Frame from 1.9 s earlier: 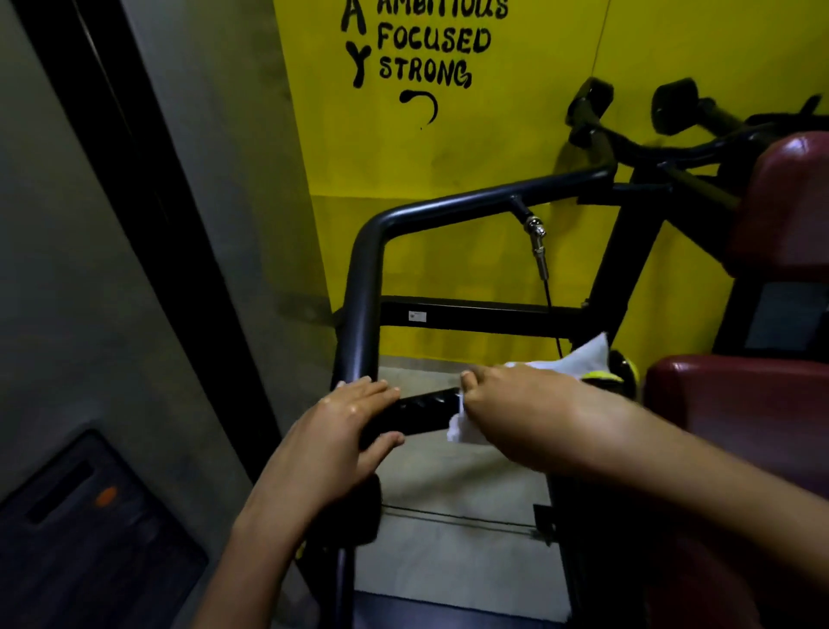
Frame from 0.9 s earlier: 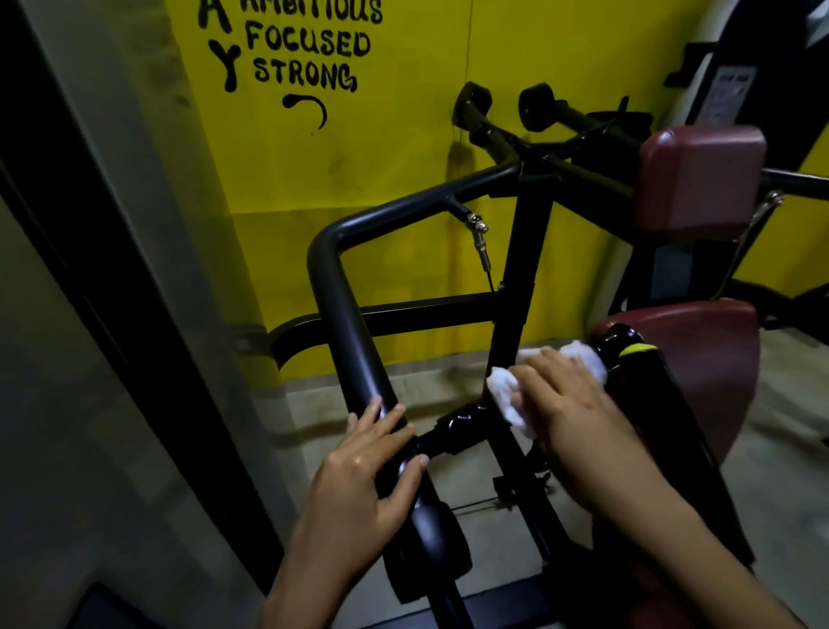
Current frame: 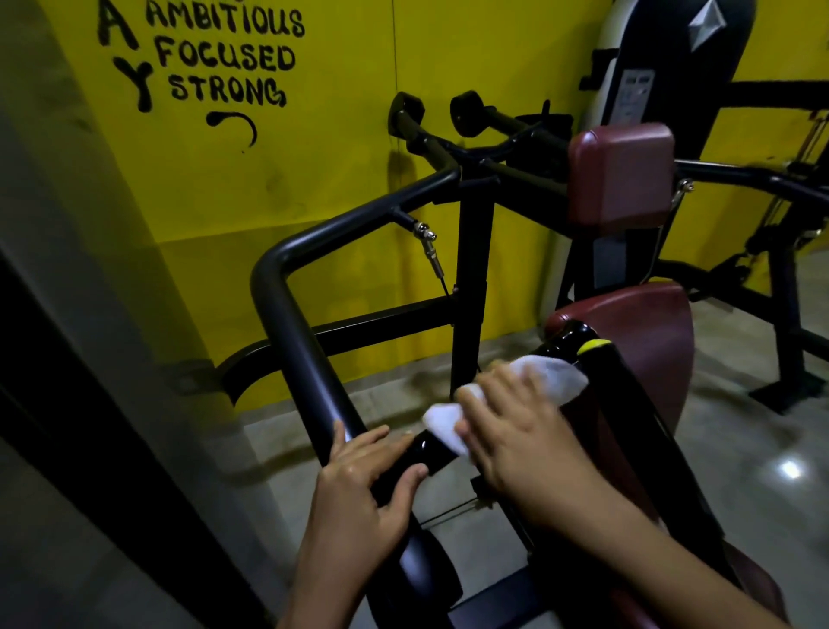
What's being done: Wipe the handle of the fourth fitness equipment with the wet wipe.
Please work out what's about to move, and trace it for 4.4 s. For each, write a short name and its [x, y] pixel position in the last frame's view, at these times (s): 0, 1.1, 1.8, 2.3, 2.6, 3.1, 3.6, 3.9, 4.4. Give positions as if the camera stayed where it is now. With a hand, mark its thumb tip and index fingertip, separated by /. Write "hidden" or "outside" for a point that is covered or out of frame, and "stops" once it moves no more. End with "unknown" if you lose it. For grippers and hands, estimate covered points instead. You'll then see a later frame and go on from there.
white wet wipe: [505, 397] hidden hidden outside outside outside outside outside outside

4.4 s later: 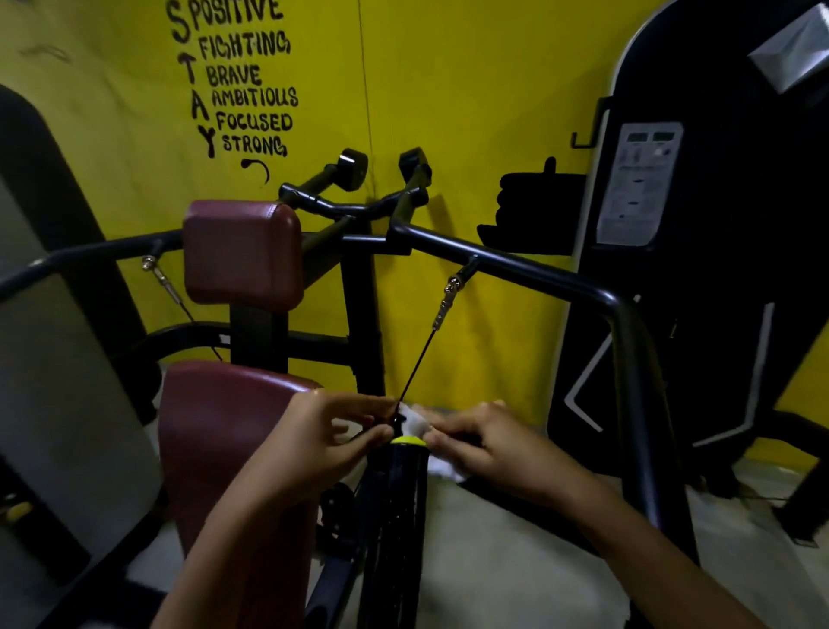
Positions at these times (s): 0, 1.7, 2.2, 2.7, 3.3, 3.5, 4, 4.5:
white wet wipe: [426, 441] hidden [461, 463] [389, 563] outside [368, 515] [377, 485] [396, 514]

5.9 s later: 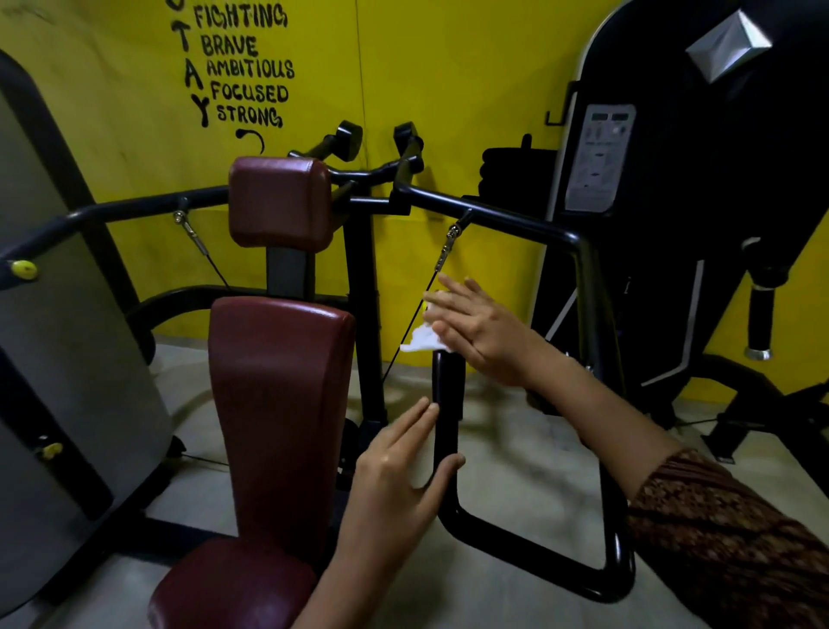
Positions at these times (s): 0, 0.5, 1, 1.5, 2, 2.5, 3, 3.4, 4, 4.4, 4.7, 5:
white wet wipe: [427, 332] [442, 307] [445, 311] [433, 329] [438, 368] [434, 308] [431, 365] [445, 498] [504, 546] [537, 554] [581, 566] [589, 545]
left hand: [465, 453]/[440, 399] [450, 451]/[436, 391] [450, 453]/[435, 391] [444, 501]/[435, 435] [444, 510]/[439, 440] [444, 509]/[436, 438] [436, 509]/[413, 455] [419, 515]/[403, 453] [467, 537]/[450, 474] [486, 544]/[468, 491] stops
right hand: [429, 326]/[422, 323] [446, 332]/[453, 302] [445, 326]/[462, 297] [433, 359]/[422, 339] [422, 394]/[419, 379] [435, 328]/[448, 291] [428, 387]/[435, 335] [467, 534]/[445, 476] [525, 571]/[515, 529] [581, 596]/[542, 532] [614, 602]/[585, 546] [595, 580]/[578, 520]

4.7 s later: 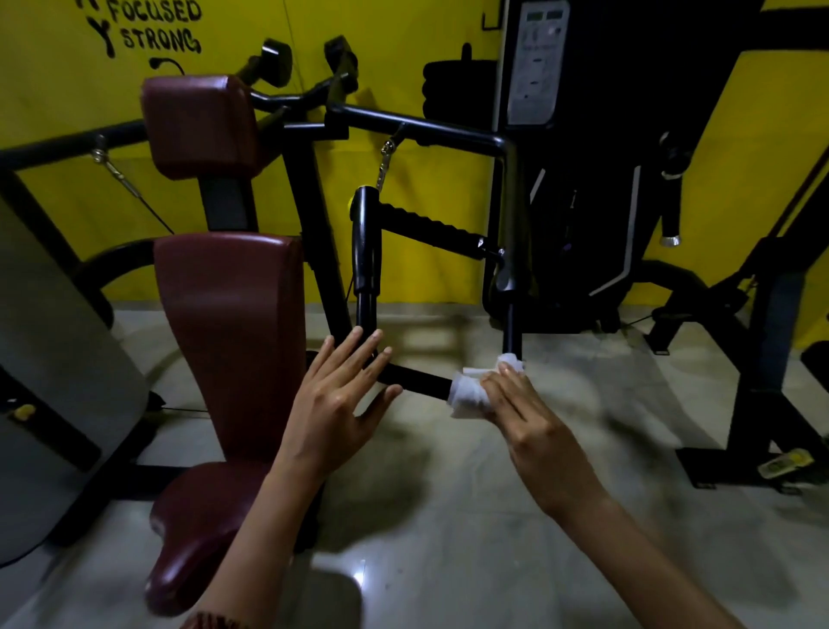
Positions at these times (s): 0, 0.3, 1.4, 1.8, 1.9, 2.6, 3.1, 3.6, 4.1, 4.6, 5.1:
white wet wipe: [479, 389] [485, 373] [418, 306] [402, 178] [363, 195] [368, 198] [396, 215] [369, 198] [390, 214] [442, 231] [479, 240]
left hand: [397, 377]/[385, 345] [398, 375]/[386, 346] [374, 309]/[370, 285] [341, 202]/[341, 178] [348, 198]/[345, 176] [358, 195]/[361, 165] [357, 194]/[362, 167] [347, 218]/[363, 174] [354, 202]/[362, 179] stops
right hand: [503, 409]/[482, 375] [481, 389]/[482, 363] [433, 307]/[429, 283] [404, 184]/[396, 167] [374, 195]/[363, 181] [381, 207]/[365, 197] [407, 228]/[389, 212] [369, 198]/[377, 221] [381, 207]/[378, 218] [444, 245]/[435, 228] [482, 250]/[476, 264]

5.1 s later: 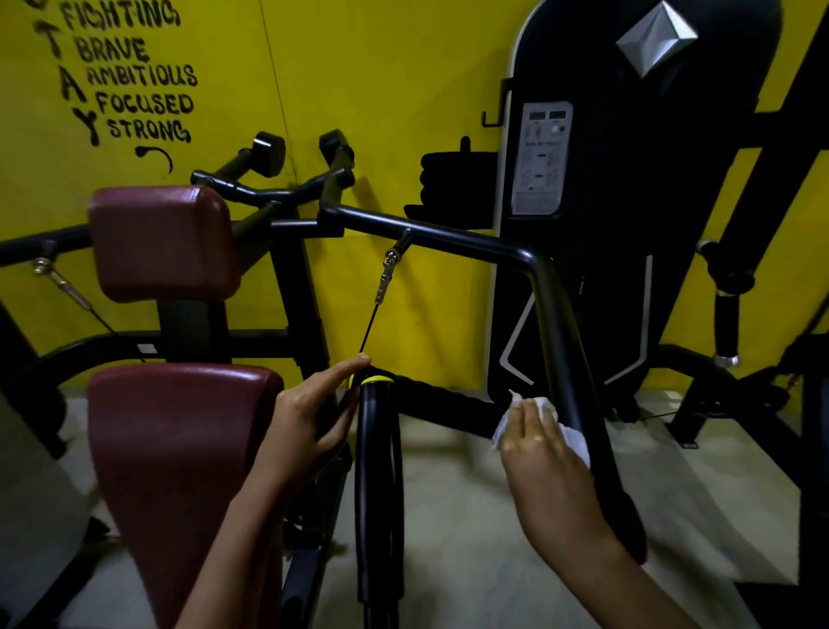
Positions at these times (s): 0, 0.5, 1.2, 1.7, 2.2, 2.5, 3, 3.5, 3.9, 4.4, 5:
white wet wipe: [536, 425] [500, 413] [437, 413] [382, 366] [364, 373] [445, 411] [382, 373] [518, 429] [490, 419] [513, 441] hidden
left hand: [357, 394]/[369, 353] [360, 393]/[372, 354] [362, 395]/[370, 357] [355, 387]/[345, 345] [356, 389]/[355, 346] [361, 390]/[360, 346] [358, 398]/[361, 347] [362, 391]/[364, 348] [355, 404]/[376, 354] [354, 432]/[357, 391] outside
right hand: [548, 452]/[531, 456] [523, 457]/[504, 398] [452, 434]/[439, 394] [385, 376]/[379, 384] [374, 391]/[361, 346] [450, 438]/[441, 396] [373, 375]/[389, 388] [485, 427]/[493, 427] [497, 436]/[474, 429] [517, 427]/[507, 425] unknown

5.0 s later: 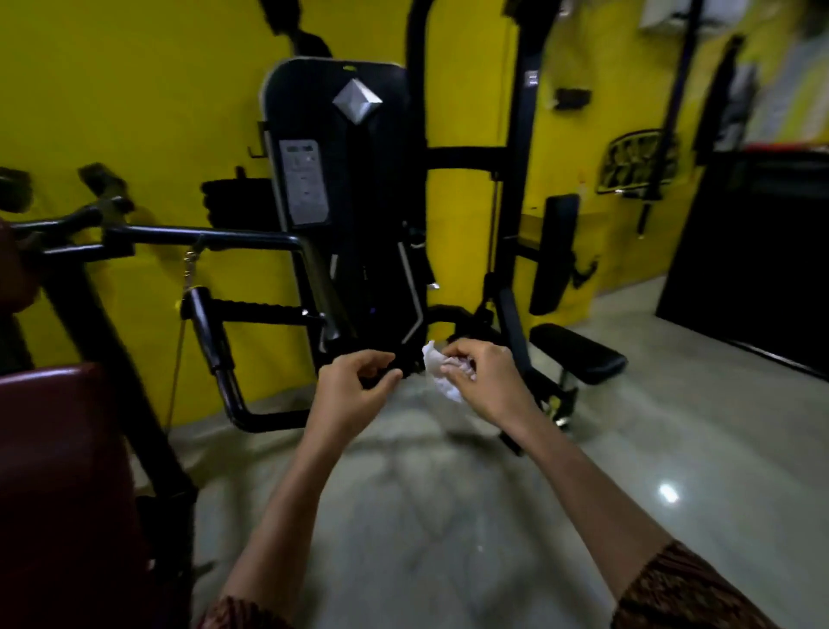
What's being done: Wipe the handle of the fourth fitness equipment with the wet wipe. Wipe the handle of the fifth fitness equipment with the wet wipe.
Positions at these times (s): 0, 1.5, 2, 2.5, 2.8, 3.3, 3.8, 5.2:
white wet wipe: [444, 370] [626, 319] [537, 277] [503, 264] [480, 263] [455, 261] [444, 255] [424, 264]
left hand: [397, 369]/[391, 355] [590, 319]/[581, 310] [522, 280]/[515, 273] [491, 267]/[484, 263] [468, 268]/[459, 265] [441, 271]/[429, 270] [442, 277]/[424, 260] [424, 240]/[417, 228]
right hand: [448, 364]/[441, 357] [625, 309]/[619, 308] [538, 272]/[533, 272] [504, 259]/[499, 259] [482, 259]/[475, 258] [457, 259]/[452, 255] [444, 254]/[440, 248] [432, 272]/[426, 261]

